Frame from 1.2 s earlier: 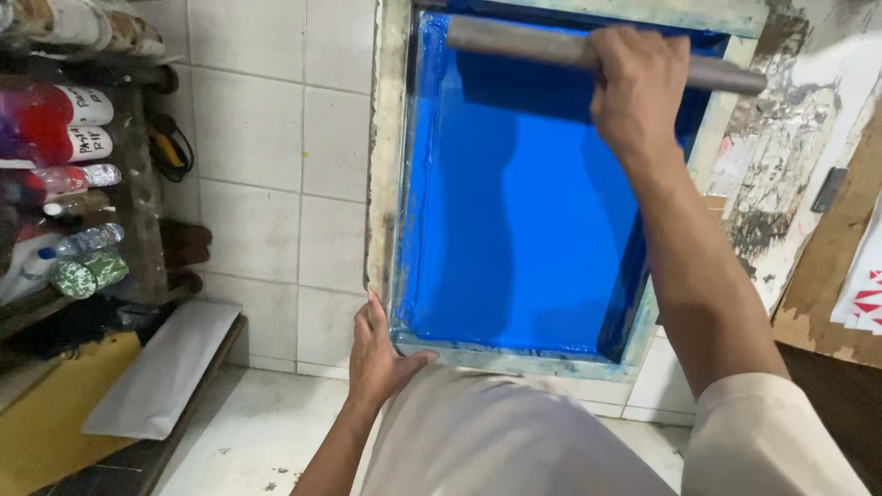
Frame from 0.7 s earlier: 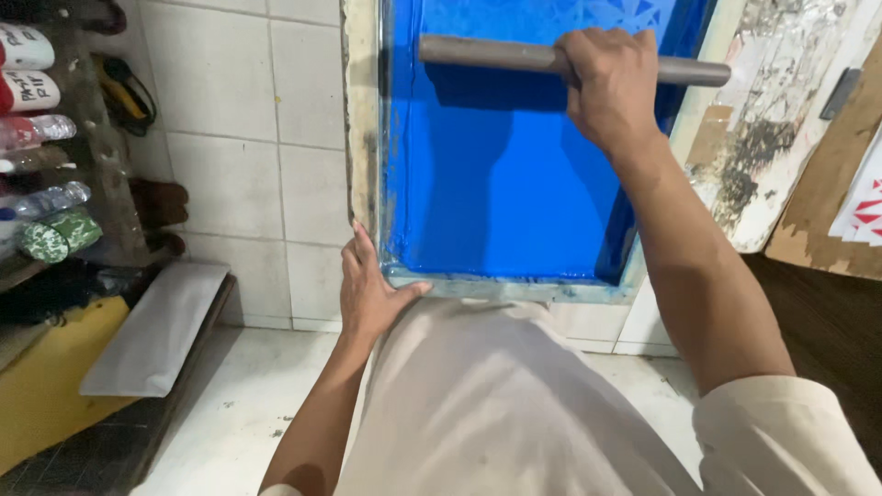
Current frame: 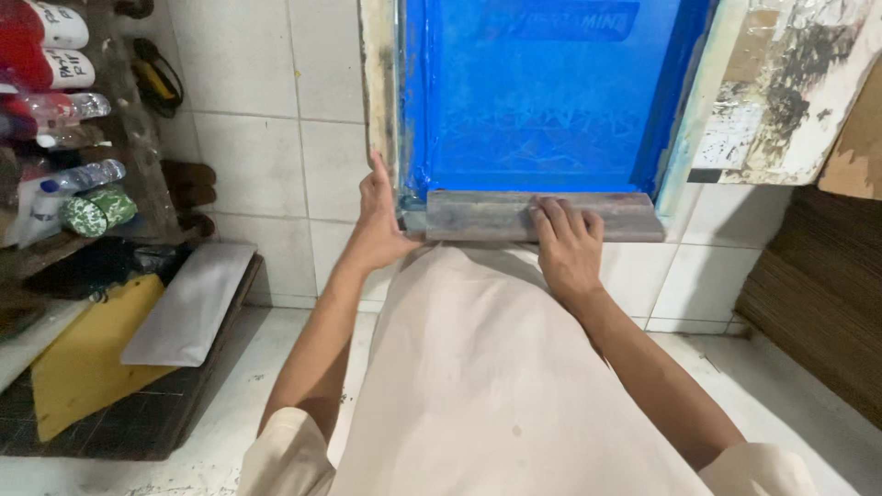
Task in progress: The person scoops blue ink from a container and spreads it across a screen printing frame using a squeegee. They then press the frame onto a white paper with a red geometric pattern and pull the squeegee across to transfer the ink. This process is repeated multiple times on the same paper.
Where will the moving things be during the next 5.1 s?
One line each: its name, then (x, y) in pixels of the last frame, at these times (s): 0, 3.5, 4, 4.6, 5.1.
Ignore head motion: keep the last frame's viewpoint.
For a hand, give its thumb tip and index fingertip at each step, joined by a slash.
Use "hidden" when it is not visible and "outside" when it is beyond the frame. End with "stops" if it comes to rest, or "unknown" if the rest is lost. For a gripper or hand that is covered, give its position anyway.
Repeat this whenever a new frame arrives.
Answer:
wooden screen printing frame with blue mesh: (551, 34) outside outside outside (726, 74)
wooden squeegee: (543, 218) (741, 454) outside (695, 424) (586, 289)
left hand: (432, 248)/(371, 157) (774, 447)/(717, 364) (784, 446)/(725, 362) (703, 339)/(669, 280) (458, 158)/(459, 171)
right hand: (540, 233)/(532, 223) outside unknown

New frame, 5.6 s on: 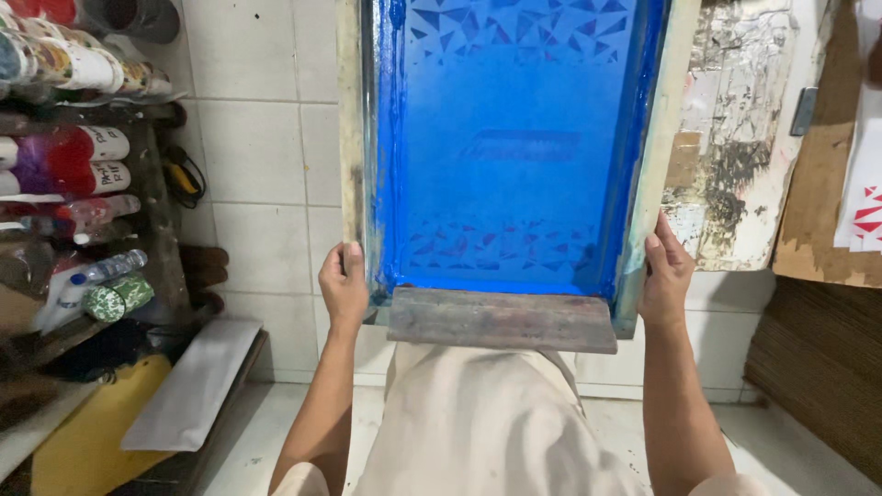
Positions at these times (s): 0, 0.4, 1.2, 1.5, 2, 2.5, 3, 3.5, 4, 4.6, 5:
wooden screen printing frame with blue mesh: (514, 138) (511, 137) (508, 136) (501, 139) (499, 150) (499, 155) (502, 163) (503, 160) (500, 141) stops
wooden squeegee: (502, 320) (501, 313) (502, 307) (499, 299) (494, 296) (495, 293) (497, 293) (497, 294) (495, 297) (492, 305) (492, 310)
left hand: (357, 257)/(359, 255) (356, 253)/(358, 253) (360, 252)/(360, 248) (358, 242)/(365, 256) (358, 239)/(366, 248) (359, 239)/(367, 241) (359, 238)/(367, 242) (359, 239)/(366, 249) (360, 241)/(362, 248) (354, 259)/(360, 258) (351, 268)/(356, 263)
right hand: (652, 240)/(662, 213) (647, 234)/(659, 206) (640, 230)/(652, 202) (637, 228)/(645, 199) (635, 227)/(644, 201) (631, 222)/(635, 194) (635, 225)/(644, 200) (635, 227)/(648, 203) (635, 230)/(648, 205) (634, 230)/(647, 205) (636, 236)/(647, 214)

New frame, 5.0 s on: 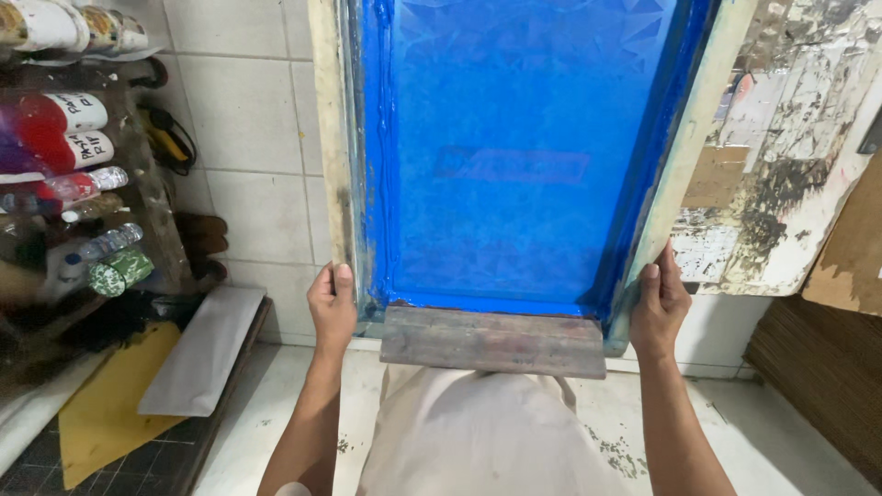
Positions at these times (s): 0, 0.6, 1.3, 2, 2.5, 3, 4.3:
wooden screen printing frame with blue mesh: (515, 152) (508, 155) (488, 225) (518, 146) (525, 149) (512, 149) (511, 168)
wooden squeegee: (492, 342) (490, 346) (521, 301) outside (531, 90) hidden (496, 337)
left hand: (344, 280)/(350, 273) (350, 274)/(339, 253) (413, 356)/(333, 286) (415, 343)/(340, 277) (413, 340)/(339, 279) (414, 338)/(339, 276) (342, 281)/(346, 260)
right hand: (656, 274)/(672, 247) (574, 325)/(595, 304) (510, 321)/(515, 316) (542, 31)/(553, 9) (552, 82)/(522, 60) unknown

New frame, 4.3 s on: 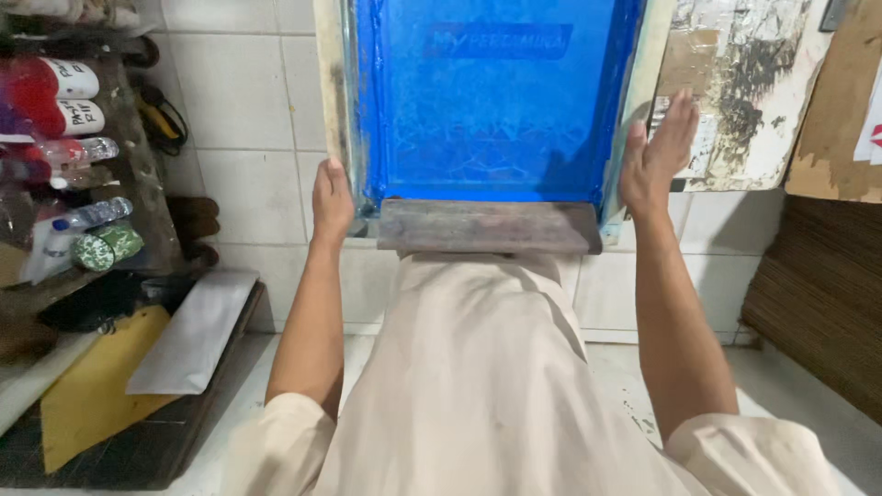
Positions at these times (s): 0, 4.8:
wooden screen printing frame with blue mesh: (496, 48) (794, 250)
wooden squeegee: (489, 226) (617, 382)
left hand: (336, 165)/(339, 161) (534, 271)/(521, 249)
right hand: (611, 147)/(641, 112) (866, 402)/(869, 370)

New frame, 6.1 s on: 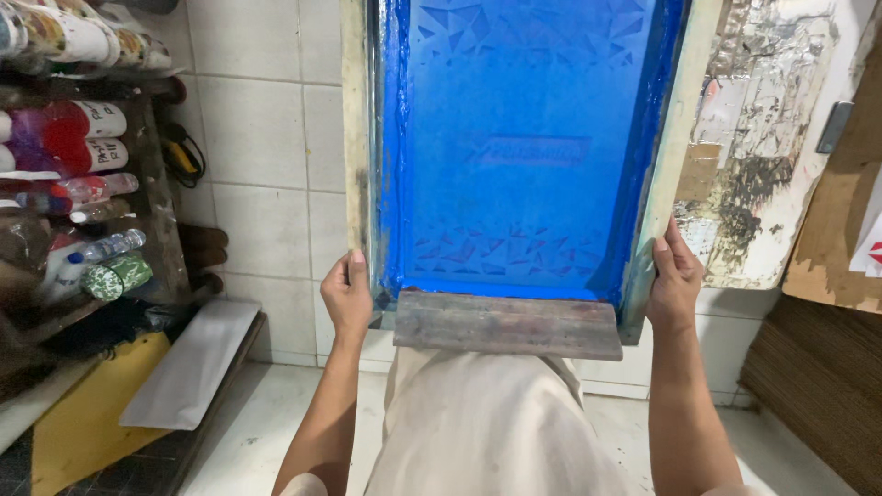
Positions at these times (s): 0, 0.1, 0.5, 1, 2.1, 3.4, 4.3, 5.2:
wooden screen printing frame with blue mesh: (521, 142) (522, 145) (519, 147) (516, 150) (514, 171) (514, 161) (513, 171) (516, 144)
left hand: (357, 270)/(366, 270) (358, 270)/(366, 270) (360, 269)/(367, 269) (360, 268)/(369, 269) (367, 253)/(361, 283) (365, 249)/(363, 278) (369, 253)/(370, 276) (363, 258)/(357, 289)

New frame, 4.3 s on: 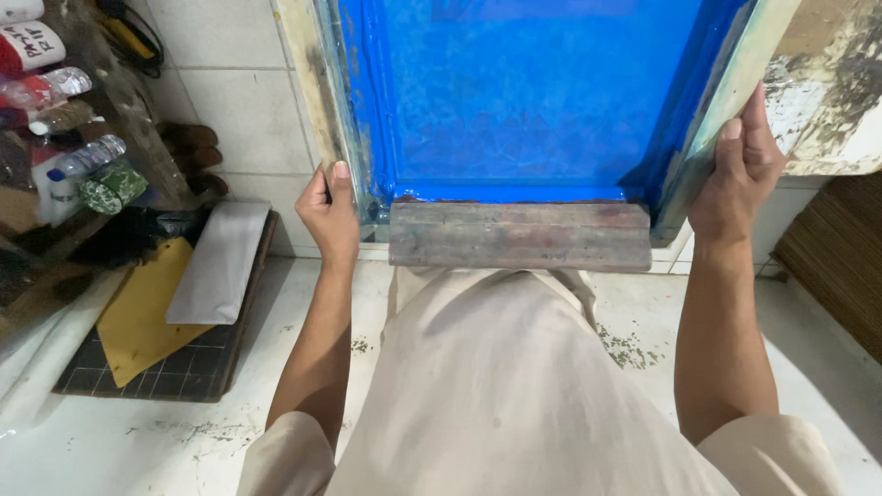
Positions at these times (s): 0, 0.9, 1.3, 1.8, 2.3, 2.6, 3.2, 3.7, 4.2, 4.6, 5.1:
wooden screen printing frame with blue mesh: (529, 34) outside outside outside outside outside outside outside (534, 5) (509, 71) outside
wooden squeegee: (520, 236) (510, 238) (511, 240) (512, 239) (512, 238) (512, 238) (504, 240) (502, 238) (517, 241) (542, 179) (565, 65)
left hand: (340, 172)/(348, 199) (334, 179)/(334, 216) (342, 191)/(342, 180) (332, 173)/(335, 212) (334, 172)/(337, 210) (332, 173)/(332, 213) (330, 173)/(330, 212) (330, 172)/(327, 214) (329, 188)/(315, 158) (420, 260)/(317, 184) (419, 255)/(330, 175)
right hand: (736, 133)/(759, 91) (725, 133)/(750, 94) (723, 135)/(749, 97) (724, 141)/(759, 105) (727, 137)/(754, 95) (724, 133)/(752, 96) (724, 135)/(750, 93) (724, 132)/(750, 89) (500, 263)/(497, 236) (530, 202)/(534, 197) (560, 89)/(556, 75)

